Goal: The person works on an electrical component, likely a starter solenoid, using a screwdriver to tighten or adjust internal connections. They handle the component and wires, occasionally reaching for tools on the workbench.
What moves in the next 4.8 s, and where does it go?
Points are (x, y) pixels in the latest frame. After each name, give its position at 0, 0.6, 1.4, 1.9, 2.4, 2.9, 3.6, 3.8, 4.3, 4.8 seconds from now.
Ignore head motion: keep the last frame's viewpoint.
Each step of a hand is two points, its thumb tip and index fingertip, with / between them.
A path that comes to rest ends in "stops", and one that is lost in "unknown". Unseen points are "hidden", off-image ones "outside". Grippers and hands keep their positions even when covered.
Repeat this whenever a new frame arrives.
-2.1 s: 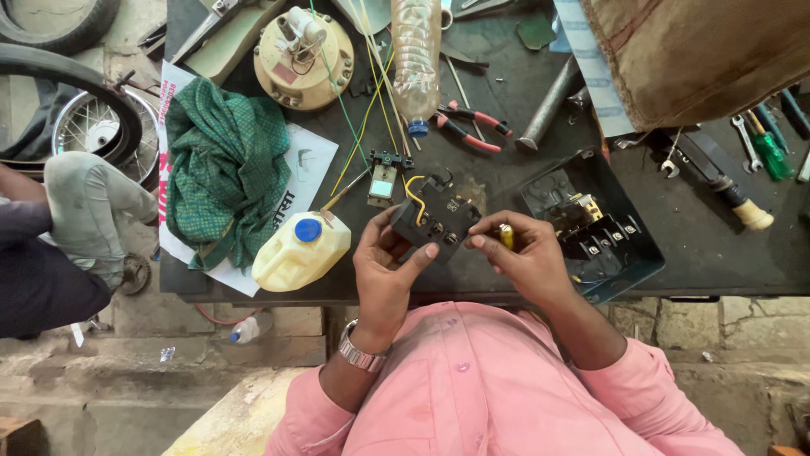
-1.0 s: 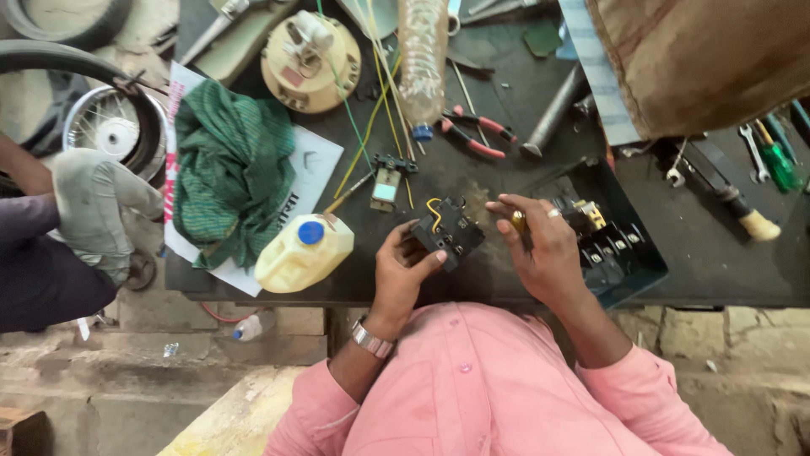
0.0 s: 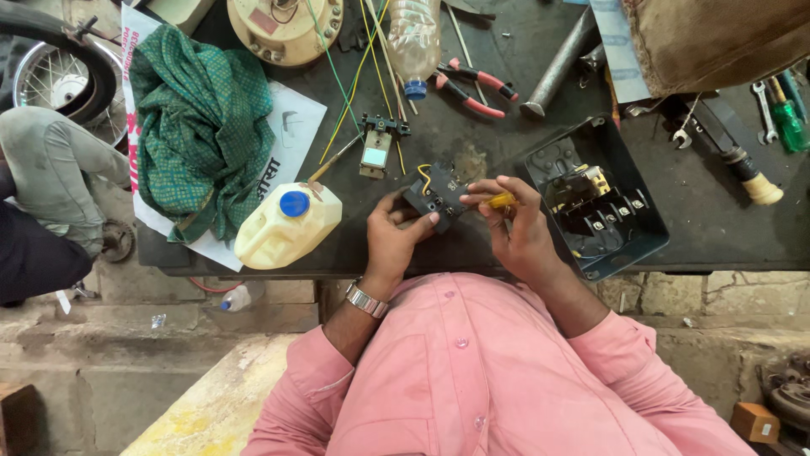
yellow-handled screwdriver: (496, 201) (473, 211) (474, 218) (475, 223) hidden hidden hidden hidden hidden hidden
right hand: (485, 206)/(499, 181) (469, 215)/(460, 190) (479, 230)/(458, 204) (479, 221)/(477, 210) (472, 227)/(465, 211) (473, 220)/(469, 205) (491, 236)/(460, 212) (493, 231)/(468, 210) (557, 58)/(539, 54) (505, 32)/(515, 25)

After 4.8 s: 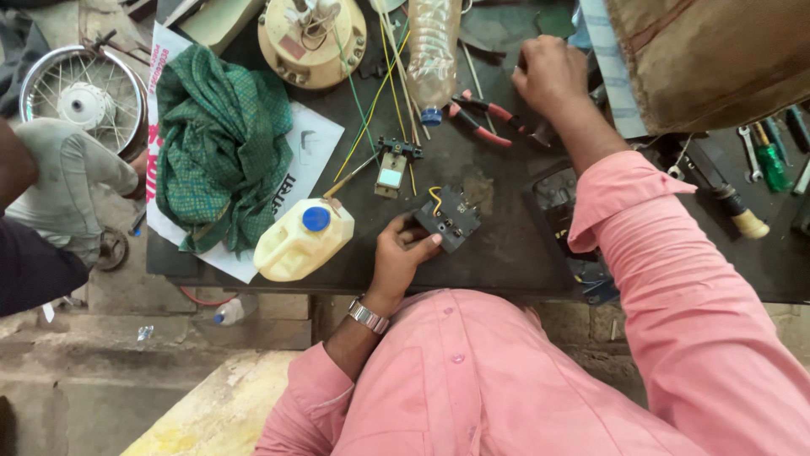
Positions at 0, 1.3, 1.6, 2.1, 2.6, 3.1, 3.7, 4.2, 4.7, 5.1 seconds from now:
yellow-handled screwdriver: hidden (481, 226) (479, 221) (489, 212) (502, 201) (511, 214) (471, 224) (461, 225) (456, 229) (455, 238)
right hand: (514, 69)/(524, 63) (453, 232)/(459, 231) (454, 231)/(465, 229) (457, 224)/(454, 218) (505, 189)/(506, 174) (497, 215)/(512, 196) (461, 226)/(462, 213) (459, 225)/(454, 203) (457, 236)/(455, 211) (464, 247)/(453, 226)

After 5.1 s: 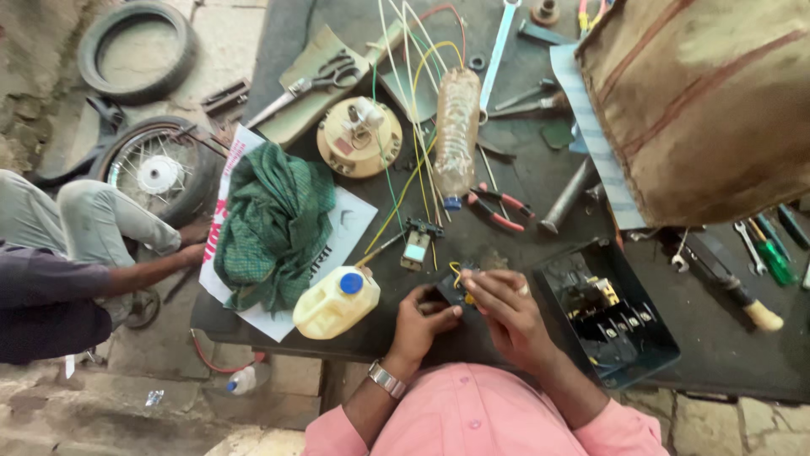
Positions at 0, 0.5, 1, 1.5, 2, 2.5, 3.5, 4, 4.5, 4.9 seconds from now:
black relay block with yellow wire: (452, 294) (465, 296) (465, 297) (464, 293) (476, 289) (483, 281) (482, 266) (493, 281) (493, 291) (502, 285)
yellow-handled screwdriver: (470, 296) (486, 289) (516, 285) (534, 283) (534, 285) (505, 270) (499, 257) stops
left hand: (457, 310)/(446, 290) (471, 332)/(442, 285) (475, 334)/(437, 280) (473, 326)/(439, 269) (483, 310)/(477, 247) (495, 310)/(475, 242) (484, 286)/(464, 230) (468, 272)/(483, 256) (479, 286)/(488, 266) (472, 281)/(477, 271)
right hand: (477, 307)/(468, 285) (488, 296)/(489, 273) (522, 288)/(529, 265) (541, 283)/(547, 261) (542, 292)/(555, 281) (514, 292)/(523, 291) (498, 307)/(511, 245) (500, 312)/(517, 273) (506, 325)/(521, 290) (520, 316)/(537, 285)

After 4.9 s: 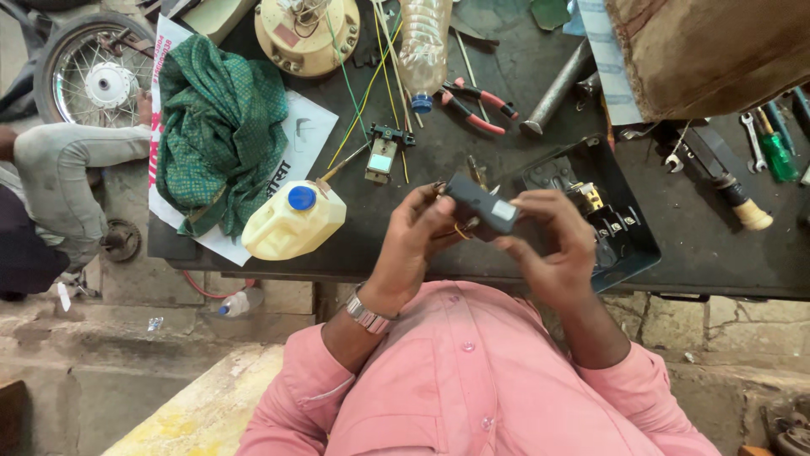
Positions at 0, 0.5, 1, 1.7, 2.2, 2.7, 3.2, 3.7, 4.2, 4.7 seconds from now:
black relay block with yellow wire: (478, 208) (482, 219) (475, 218) (466, 217) (470, 211) (469, 211) (490, 204) (509, 203) (502, 204) (396, 226)
left hand: (444, 204)/(452, 193) (448, 211)/(441, 203) (447, 218)/(439, 209) (433, 216)/(425, 215) (437, 213)/(426, 213) (439, 218)/(424, 208) (466, 225)/(431, 177) (510, 210)/(487, 172) (489, 201)/(490, 193) (387, 236)/(384, 208)
right hand: (498, 241)/(518, 206) (519, 235)/(515, 192) (511, 241)/(507, 206) (492, 243)/(496, 193) (481, 248)/(497, 183) (494, 235)/(496, 186) (504, 230)/(514, 195) (511, 236)/(536, 204) (638, 204)/(652, 183) (628, 222)/(631, 203)

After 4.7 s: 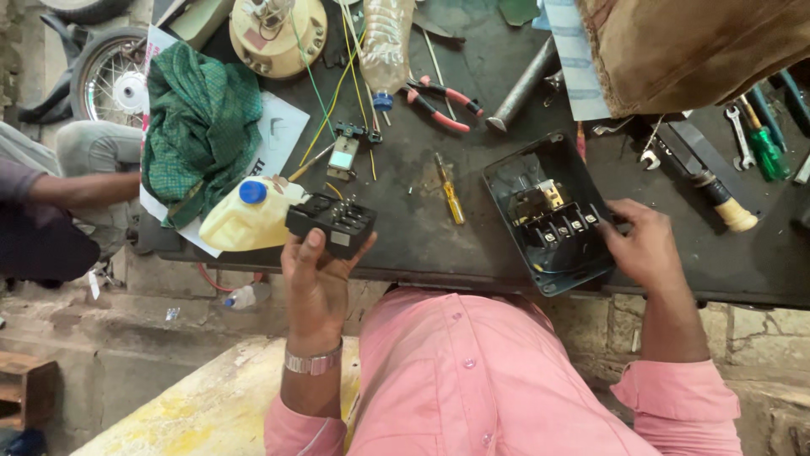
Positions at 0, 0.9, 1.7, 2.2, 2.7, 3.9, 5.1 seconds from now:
black relay block with yellow wire: (330, 224) (373, 228) (406, 224) (382, 233) (397, 220) (460, 215) (457, 226)
dark metal starter box with contactor: (549, 215) (526, 223) (523, 218) (507, 203) (493, 206) (503, 198) (501, 207)
left hand: (315, 233)/(323, 206) (382, 265)/(366, 184) (416, 252)/(384, 185) (397, 259)/(360, 192) (420, 250)/(361, 182) (466, 244)/(457, 168) (454, 253)/(452, 194)
right hand: (601, 223)/(604, 203) (558, 192)/(551, 175) (564, 240)/(581, 228) (589, 204)/(597, 222) (480, 261)/(474, 247) (540, 249)/(529, 244) (469, 203)/(474, 193)

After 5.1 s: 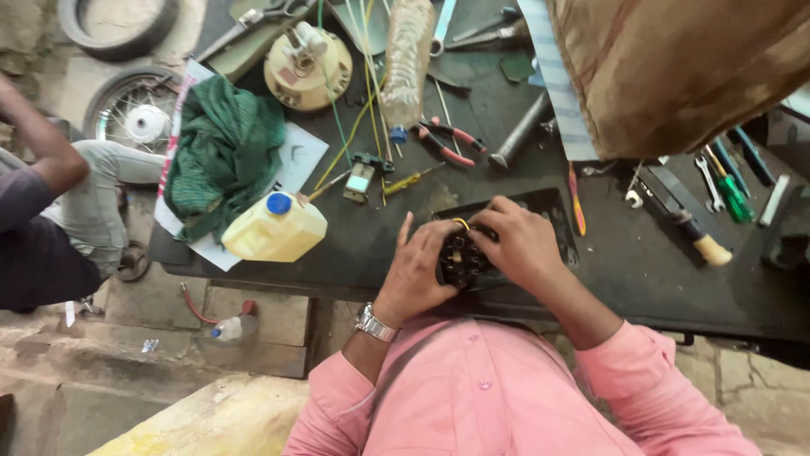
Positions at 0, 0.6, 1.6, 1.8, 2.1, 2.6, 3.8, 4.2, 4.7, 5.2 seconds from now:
black relay block with yellow wire: (461, 256) (465, 246) (462, 246) (463, 246) (463, 247) (467, 246) (591, 209) (606, 221) (476, 251) (462, 245)
left hand: (457, 282)/(457, 226) (462, 273)/(454, 218) (448, 275)/(444, 251) (445, 264)/(443, 250) (444, 259)/(442, 252) (445, 258)/(442, 254) (437, 236)/(432, 230) (439, 237)/(435, 229) (428, 215)/(426, 205) (439, 229)/(436, 217)
right hand: (472, 235)/(476, 227) (470, 221)/(474, 211) (474, 276)/(458, 218) (478, 275)/(455, 217) (476, 274)/(450, 218) (475, 274)/(462, 215) (586, 246)/(611, 168) (603, 260)/(631, 185) (487, 285)/(465, 219) (465, 272)/(452, 216)

